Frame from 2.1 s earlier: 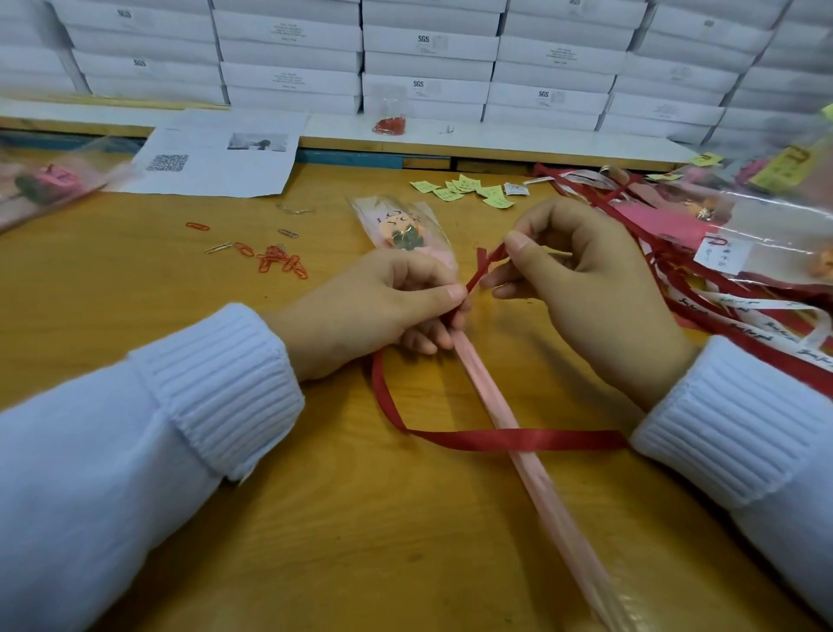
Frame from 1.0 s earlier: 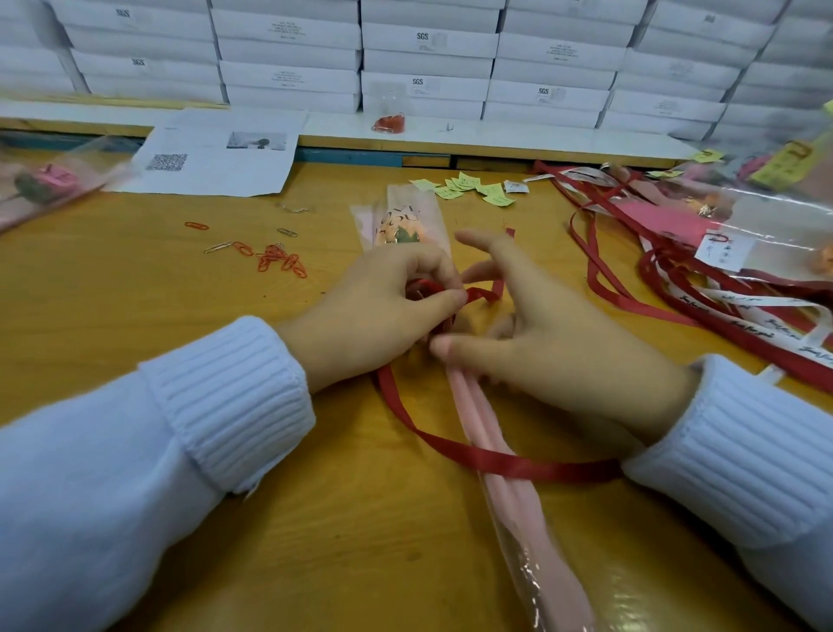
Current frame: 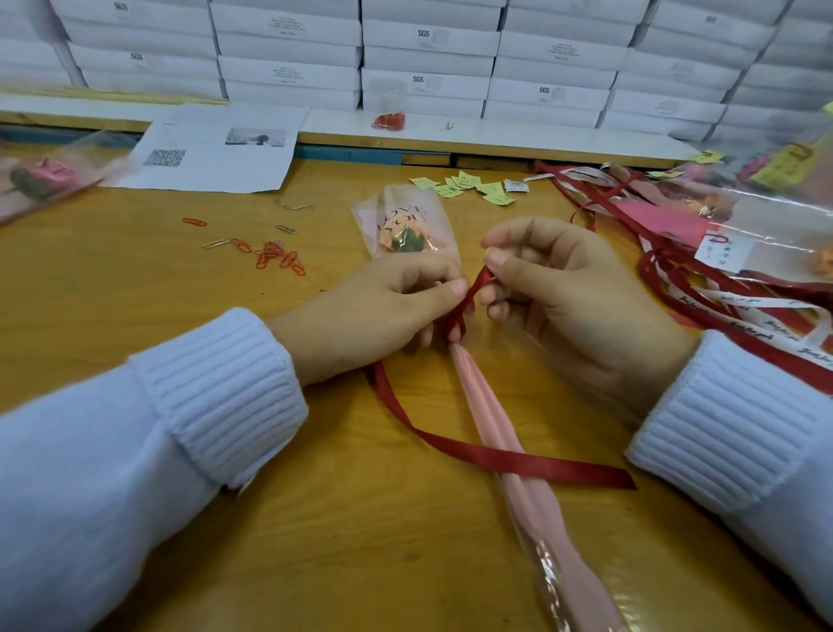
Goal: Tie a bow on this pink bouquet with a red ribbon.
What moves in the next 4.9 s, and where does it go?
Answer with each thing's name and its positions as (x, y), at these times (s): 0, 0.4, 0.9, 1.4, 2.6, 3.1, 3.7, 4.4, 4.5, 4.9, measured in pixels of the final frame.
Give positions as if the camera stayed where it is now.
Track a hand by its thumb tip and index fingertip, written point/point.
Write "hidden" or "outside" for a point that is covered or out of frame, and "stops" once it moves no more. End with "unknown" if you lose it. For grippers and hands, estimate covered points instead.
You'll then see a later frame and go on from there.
pink wrapped flower bouquet: (462, 358) (462, 353) (461, 352) (468, 352) (474, 352) (468, 352) (468, 360) (473, 343) (468, 343) (462, 344)
left hand: (467, 284)/(471, 322) (446, 278)/(467, 282) (462, 307)/(460, 284) (462, 307)/(460, 306) (465, 318)/(480, 301) (455, 306)/(465, 304) (451, 291)/(459, 282) (450, 289)/(463, 291) stops
right hand: (479, 256)/(474, 241) (480, 272)/(474, 263) (466, 298)/(461, 277) (460, 300)/(457, 295) (466, 292)/(453, 282) (460, 307)/(449, 281) (440, 329)/(461, 304) (453, 299)/(452, 288) (452, 300)/(451, 296) (450, 298)/(458, 291)

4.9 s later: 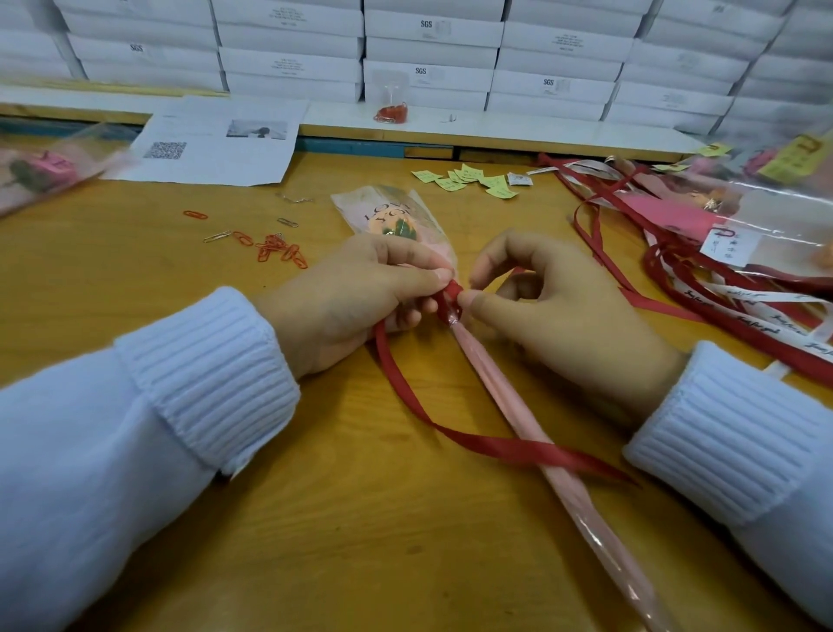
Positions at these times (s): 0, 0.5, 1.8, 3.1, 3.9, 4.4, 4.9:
pink wrapped flower bouquet: (465, 337) (467, 338) (459, 340) (481, 322) (456, 343) stops
left hand: (451, 280)/(461, 283) (449, 277)/(457, 276) (459, 279)/(457, 277) (430, 280)/(438, 265) (451, 297)/(447, 311) (450, 292)/(442, 305) (430, 280)/(424, 309)
right hand: (453, 291)/(461, 284) (469, 283)/(467, 284) (462, 278)/(468, 299) (489, 280)/(488, 303) (461, 338)/(459, 346) (474, 356)/(493, 379) (463, 329)/(475, 357)

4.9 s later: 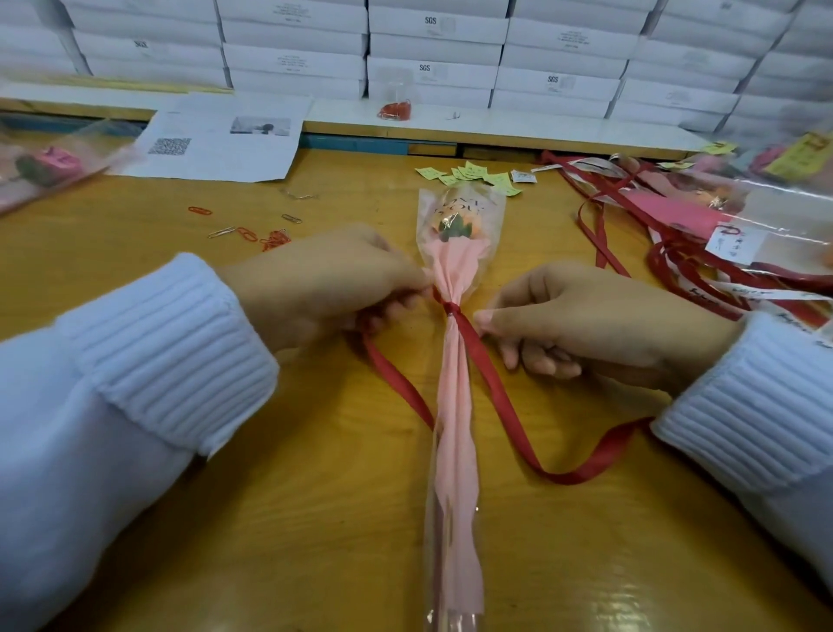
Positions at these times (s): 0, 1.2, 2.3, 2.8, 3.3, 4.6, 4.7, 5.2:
pink wrapped flower bouquet: (454, 341) (449, 349) (475, 356) (469, 353) (472, 356) (463, 343) (455, 335) (466, 336)
red ribbon: (450, 308) (452, 314) (485, 312) (479, 312) (481, 304) (460, 291) (455, 287) (463, 279)
left hand: (434, 277)/(429, 305) (450, 288)/(444, 264) (491, 315)/(495, 339) (481, 303)/(479, 333) (478, 315)/(493, 277) (463, 281)/(467, 282) (459, 275)/(461, 277) (462, 274)/(466, 273)
right hand: (468, 325)/(479, 353) (477, 324)/(468, 308) (514, 255)/(515, 281) (486, 301)/(457, 276) (480, 294)/(478, 290) (479, 312)/(481, 317) (473, 320)/(473, 323) (479, 277)/(469, 278)

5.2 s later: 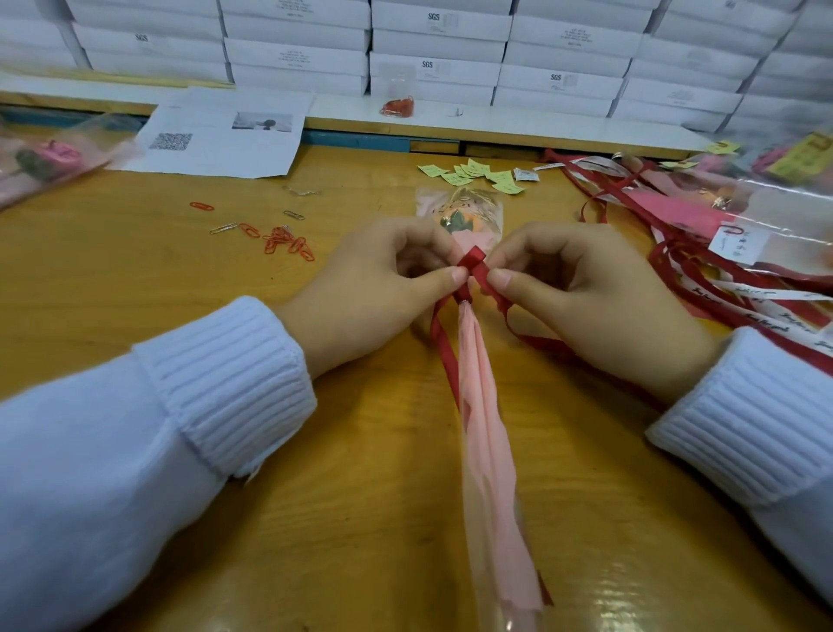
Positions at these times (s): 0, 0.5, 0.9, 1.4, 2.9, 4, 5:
pink wrapped flower bouquet: (470, 334) (469, 336) (465, 337) (469, 345) (469, 352) (478, 345) (479, 349)
red ribbon: (467, 276) (468, 280) (466, 287) (467, 298) (471, 305) (470, 295) (471, 298)
left hand: (466, 272)/(470, 270) (466, 273)/(474, 270) (467, 272)/(481, 271) (475, 281)/(488, 281) (484, 289)/(492, 301) (473, 274)/(471, 270) (464, 298)/(480, 299)
right hand: (483, 275)/(474, 276) (488, 271)/(474, 267) (488, 286)/(473, 285) (469, 297)/(469, 294) (462, 322)/(458, 308) (460, 305)/(468, 304) (458, 305)/(469, 308)

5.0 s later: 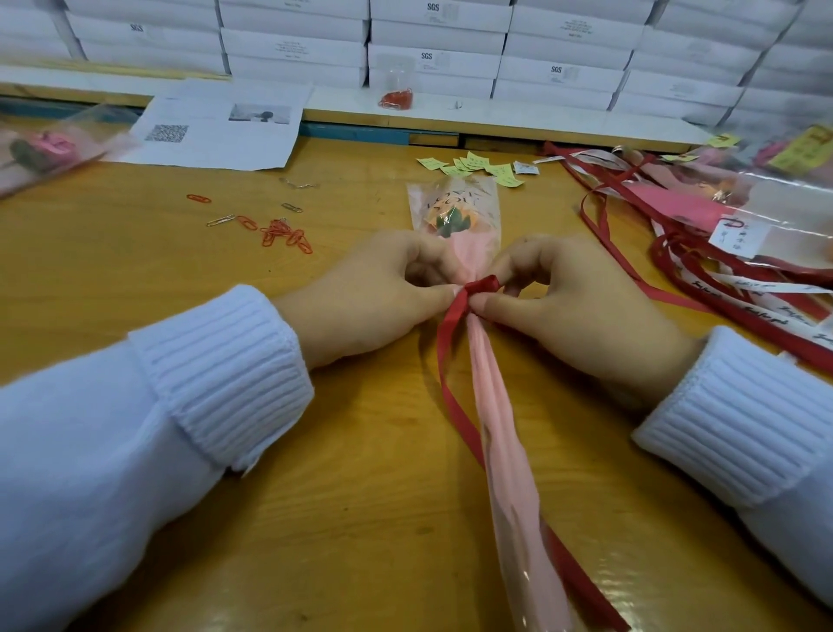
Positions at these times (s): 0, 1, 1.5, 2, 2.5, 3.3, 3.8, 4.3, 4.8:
red ribbon: (470, 291) (473, 298) (474, 298) (467, 300) (480, 309) (471, 292) (471, 293) (473, 315) (482, 315)
left hand: (463, 290)/(479, 291) (407, 265)/(407, 280) (454, 277)/(453, 279) (474, 271)/(467, 276) (475, 300)/(475, 298) (462, 264)/(461, 271) (483, 253)/(464, 276) (470, 268)/(454, 298) (478, 279)/(454, 314)
right hand: (458, 297)/(468, 300) (519, 287)/(520, 318) (479, 292)/(486, 278) (470, 307)/(466, 306) (484, 297)/(482, 292) (491, 305)/(486, 284) (524, 320)/(503, 294) (524, 285)/(519, 296) (522, 299)/(530, 304)

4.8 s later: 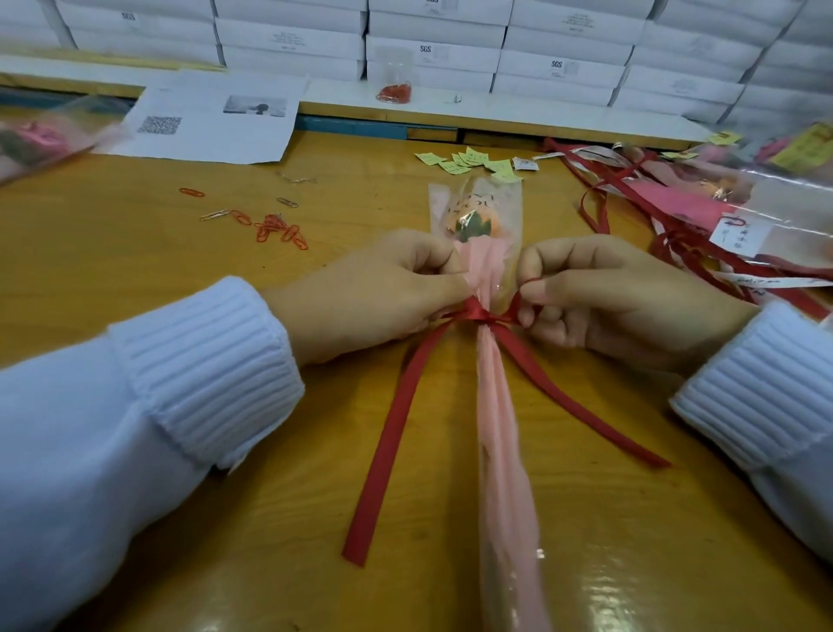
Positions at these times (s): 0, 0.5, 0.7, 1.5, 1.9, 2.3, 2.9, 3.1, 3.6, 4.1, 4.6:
pink wrapped flower bouquet: (488, 349) (489, 348) (490, 340) (490, 341) (488, 342) (485, 350) (494, 338) (502, 333) (498, 328) (478, 337) (485, 336)
red ribbon: (480, 314) (480, 314) (478, 307) (475, 305) (475, 305) (473, 316) (470, 308) (477, 300) (489, 292) (488, 289) (497, 291)
left hand: (477, 278)/(452, 313) (450, 271)/(430, 311) (438, 272)/(424, 310) (459, 280)/(425, 297) (479, 275)/(467, 273) (491, 292)/(483, 296) (478, 273)/(456, 269) (485, 269)/(454, 263) (489, 288)/(482, 295) (493, 313)/(478, 298) (507, 308)/(489, 281)
right hand: (522, 298)/(530, 304) (501, 291)/(541, 324) (509, 286)/(547, 307) (492, 297)/(500, 315) (495, 299)/(486, 299) (485, 308)/(488, 322) (487, 298)/(493, 319) (486, 289)/(487, 312) (487, 276)/(483, 297) (490, 267)/(492, 280) (498, 244)/(497, 261)

